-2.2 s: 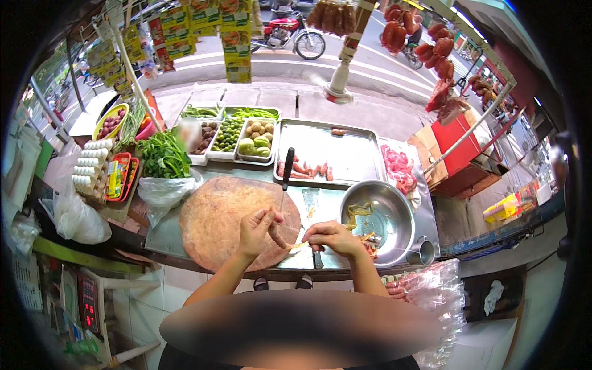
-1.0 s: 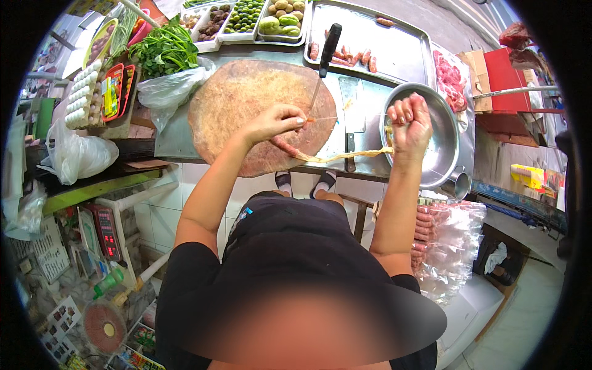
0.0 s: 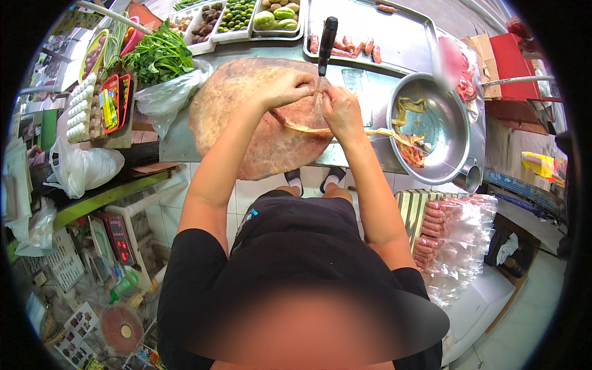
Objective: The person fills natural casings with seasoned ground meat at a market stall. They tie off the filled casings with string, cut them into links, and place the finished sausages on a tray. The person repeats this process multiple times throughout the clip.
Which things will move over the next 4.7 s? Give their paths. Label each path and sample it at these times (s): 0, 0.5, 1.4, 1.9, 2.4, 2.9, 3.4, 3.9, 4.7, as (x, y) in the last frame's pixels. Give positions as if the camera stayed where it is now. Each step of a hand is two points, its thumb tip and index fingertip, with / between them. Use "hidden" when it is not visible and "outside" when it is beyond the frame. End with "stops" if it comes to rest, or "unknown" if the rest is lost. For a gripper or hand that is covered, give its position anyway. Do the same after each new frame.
stuffed sausage with trailing casing: (278, 116) (282, 117) (252, 118) stops
left hand: (312, 92)/(308, 91) (308, 87)/(310, 86) (337, 142)/(343, 134) (362, 129)/(361, 125) (360, 138)/(362, 130) (362, 136)/(362, 141) (376, 125)/(385, 121) (395, 132)/(392, 145) (407, 124)/(406, 119)
right hand: (325, 94)/(325, 94) (325, 94)/(324, 93) (354, 103)/(357, 103) (364, 131)/(364, 93) (362, 127)/(363, 92) (366, 129)/(364, 99) (382, 124)/(377, 121) (414, 131)/(412, 133) (413, 119)/(412, 124)

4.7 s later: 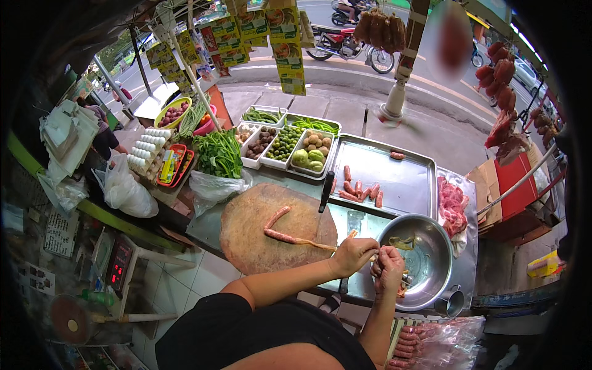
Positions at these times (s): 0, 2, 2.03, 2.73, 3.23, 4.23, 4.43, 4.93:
stuffed sausage with trailing casing: (269, 231) (313, 234) (314, 233) (345, 257) (334, 266) (302, 267) stops
thin white string: hidden (349, 235) (350, 235) (365, 251) (350, 266) (318, 264) stops
left hand: (375, 252)/(376, 248) (304, 242)/(303, 236) (310, 245)/(310, 238) (340, 268)/(332, 268) (325, 266)/(321, 273) (297, 263)/(298, 272) (299, 263)/(299, 273) (295, 260)/(294, 268)
right hand: (383, 249)/(382, 253) (341, 245)/(346, 223) (341, 243)/(345, 220) (363, 263)/(361, 250) (347, 270)/(350, 261) (340, 241)/(339, 240) (346, 239)/(348, 233) (334, 244)/(337, 241)

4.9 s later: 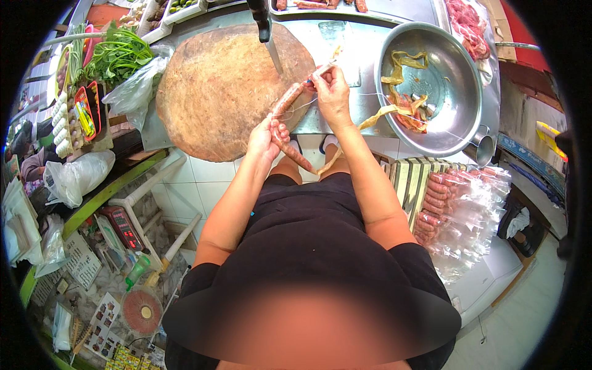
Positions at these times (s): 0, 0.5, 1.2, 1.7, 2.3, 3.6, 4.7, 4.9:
stuffed sausage with trailing casing: (278, 113) (276, 113) (279, 109) (283, 108) (285, 107) (324, 120) (335, 123) (332, 123)
thin white string: (302, 106) (300, 107) (312, 101) (368, 94) (367, 94) (330, 114) (358, 105) (368, 101)
small pricking tool: (321, 71) (317, 75) (332, 70) (334, 75) (324, 77) hidden hidden hidden
left hand: (269, 113)/(272, 125) (268, 111)/(271, 122) (275, 111)/(282, 120) (276, 118)/(279, 110) (275, 117)/(278, 108) (323, 108)/(326, 125) (333, 101)/(347, 112) (319, 105)/(331, 112)
right hand: (313, 76)/(316, 70) (310, 79)/(312, 72) (324, 72)/(326, 68) (326, 79)/(330, 74) (315, 84)/(319, 78) (356, 93)/(350, 47) (418, 67)/(406, 74) (464, 63)/(457, 71)

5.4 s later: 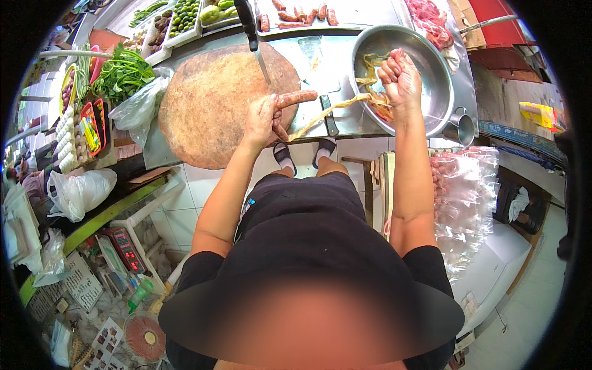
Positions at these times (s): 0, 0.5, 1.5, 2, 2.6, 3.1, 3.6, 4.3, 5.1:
stuffed sausage with trailing casing: (282, 104) (244, 114) (237, 113) stops
thin white string: (335, 92) (323, 102) (316, 99) (327, 116) (327, 129) hidden hidden (349, 122) hidden
left hand: (274, 95)/(278, 110) (241, 99)/(233, 95) (307, 74)/(320, 69) (315, 95)/(321, 100) (327, 110)/(337, 117) (323, 123)/(328, 127) (340, 105)/(348, 114) (326, 87)/(338, 97) (346, 108)/(356, 100)
right hand: (398, 51)/(393, 55) (351, 91)/(349, 89) (309, 102)/(308, 94) (342, 127)/(341, 119) (330, 120)/(327, 116) (336, 140)/(332, 144) (338, 127)/(339, 128) (361, 125)/(360, 128) (345, 102)/(352, 110)

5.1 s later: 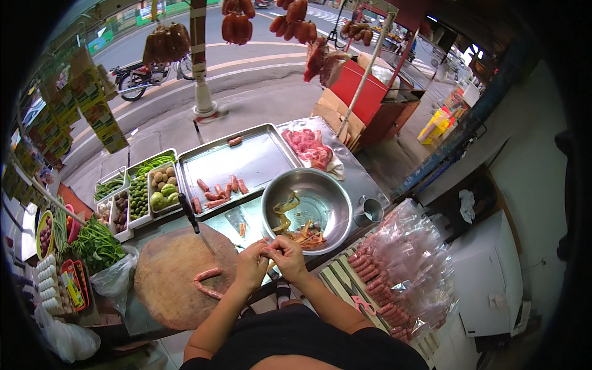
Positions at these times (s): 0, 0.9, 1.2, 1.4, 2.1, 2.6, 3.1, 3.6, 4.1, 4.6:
stuffed sausage with trailing casing: (197, 281) (197, 281) (197, 281) (197, 281) (238, 269) (251, 267) (254, 273) (255, 264) (259, 266) (245, 268)
thin white string: hidden (272, 246) (265, 264) (258, 271) (261, 256) (271, 249) (263, 263) hidden hidden hidden
left hand: (266, 253)/(271, 245) (271, 261)/(266, 246) (253, 259)/(267, 257) (231, 267)/(225, 259) (239, 271)/(245, 270) (251, 267)/(258, 277) (254, 271)/(260, 284) (255, 263)/(250, 276) (255, 267)/(252, 271) (248, 266)/(252, 274)
right hand: (263, 250)/(270, 253) (273, 249)/(274, 252) (267, 266)/(261, 265) (255, 272)/(248, 265) (256, 266)/(241, 247) (270, 256)/(262, 248) (275, 272)/(256, 258) (271, 263)/(256, 251) (272, 267)/(263, 258) (264, 262)/(254, 257)

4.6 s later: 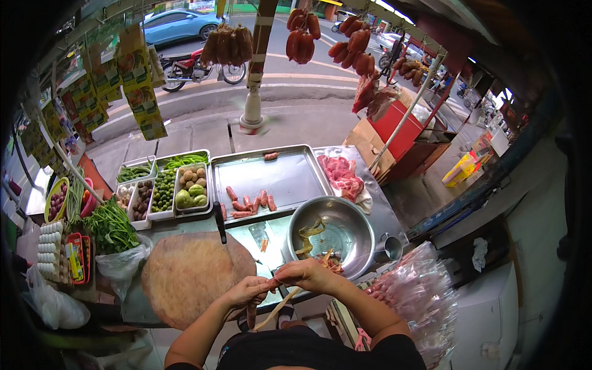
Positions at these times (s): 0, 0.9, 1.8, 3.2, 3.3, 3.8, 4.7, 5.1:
stuffed sausage with trailing casing: (266, 286) (258, 285) (220, 273) (235, 276) (246, 276) (227, 269) (214, 270) (214, 268)
thin white string: hidden hidden (237, 291) (248, 259) (318, 270) (304, 277) (283, 275) (286, 282)
left hand: (269, 285)/(271, 293) (256, 276)/(261, 286) (222, 279)/(223, 278) (230, 274)/(229, 280) (240, 276)/(237, 279) (227, 261)/(228, 265) (234, 277)/(241, 275) (212, 269)/(219, 267)
right hand: (287, 283)/(279, 278) (272, 282)/(266, 273) (250, 301)/(244, 300) (299, 237)/(297, 233) (261, 271)/(253, 256) (239, 266)/(237, 257) (235, 273)/(237, 258) (237, 277)/(236, 269)

